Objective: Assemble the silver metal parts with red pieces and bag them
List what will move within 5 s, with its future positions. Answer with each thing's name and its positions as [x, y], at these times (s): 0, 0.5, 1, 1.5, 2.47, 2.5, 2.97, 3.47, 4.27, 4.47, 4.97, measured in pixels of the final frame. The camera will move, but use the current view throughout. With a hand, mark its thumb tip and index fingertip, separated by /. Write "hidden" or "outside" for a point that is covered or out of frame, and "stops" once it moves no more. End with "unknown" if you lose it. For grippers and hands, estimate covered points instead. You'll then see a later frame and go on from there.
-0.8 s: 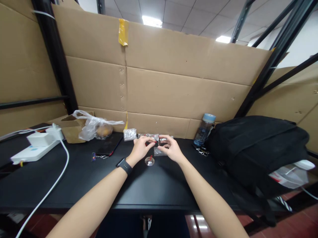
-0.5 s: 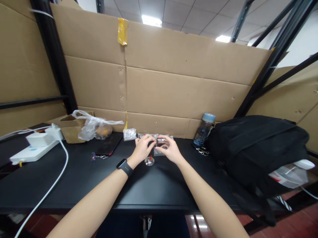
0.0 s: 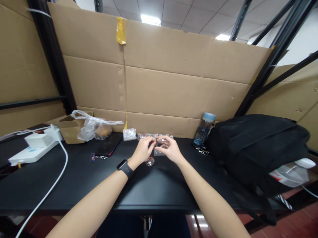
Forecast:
silver metal disc with red piece: [150, 161] [150, 161] [150, 161] [151, 161] [150, 139] [150, 139] [152, 141] [169, 142] [171, 156] [173, 156] [167, 153]
silver metal disc with red piece: [159, 143] [158, 141] [159, 147] [162, 163] [167, 139] [167, 139] [159, 142] [171, 143] [172, 157] [173, 157] [168, 154]
left hand: [155, 142]/[156, 144] [155, 143]/[157, 143] [157, 145]/[159, 144] [150, 161]/[152, 162] [152, 140]/[153, 142] [152, 139]/[153, 141] [156, 142]/[157, 142] [161, 164]/[164, 157] [160, 167]/[167, 164] stops
right hand: [157, 149]/[158, 141] [159, 143]/[158, 143] [160, 147]/[161, 149] [166, 164]/[164, 162] [167, 139]/[166, 140] [166, 139]/[166, 139] [160, 142]/[159, 136] [167, 148]/[165, 138] [171, 166]/[170, 160] [172, 165]/[172, 161] [166, 161]/[166, 156]

